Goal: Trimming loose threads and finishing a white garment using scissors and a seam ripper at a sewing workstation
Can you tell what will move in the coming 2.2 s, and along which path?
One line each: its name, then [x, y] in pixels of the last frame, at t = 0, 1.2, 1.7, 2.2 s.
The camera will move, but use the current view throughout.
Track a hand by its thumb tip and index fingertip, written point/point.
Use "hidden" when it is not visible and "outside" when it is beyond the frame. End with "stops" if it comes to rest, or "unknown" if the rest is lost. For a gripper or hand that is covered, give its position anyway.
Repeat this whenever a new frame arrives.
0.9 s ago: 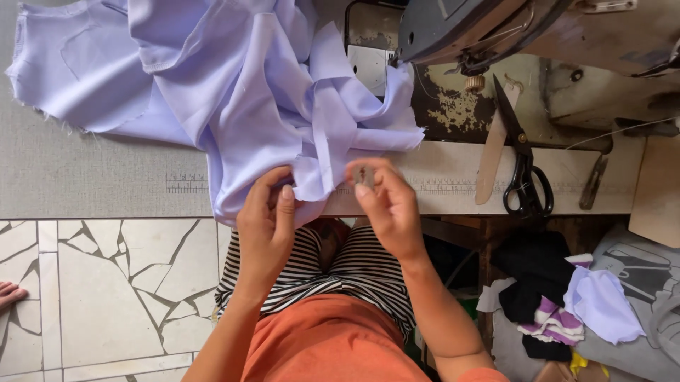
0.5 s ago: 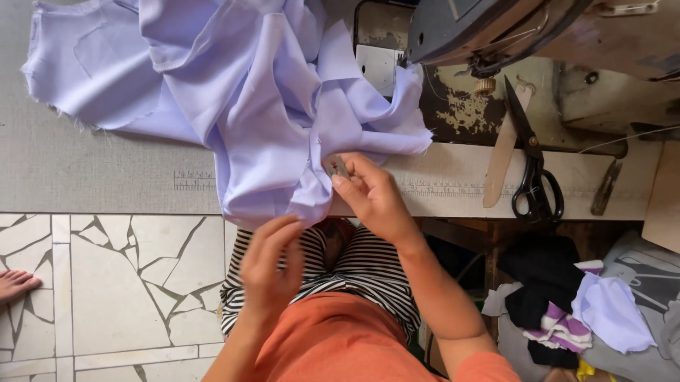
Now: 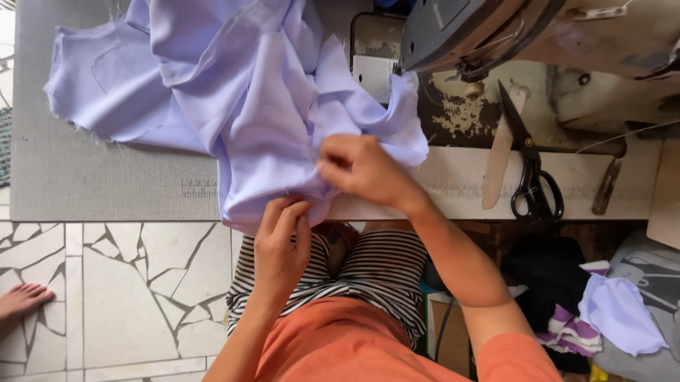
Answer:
small metal thread snips: hidden [328, 206] [321, 214] [312, 215]
left hand: [298, 210]/[309, 202] [303, 215]/[305, 221] [284, 214]/[288, 220] [280, 219]/[288, 225]
right hand: [321, 167]/[327, 169] [328, 216]/[340, 226] [321, 223]/[331, 228] [310, 221]/[317, 226]

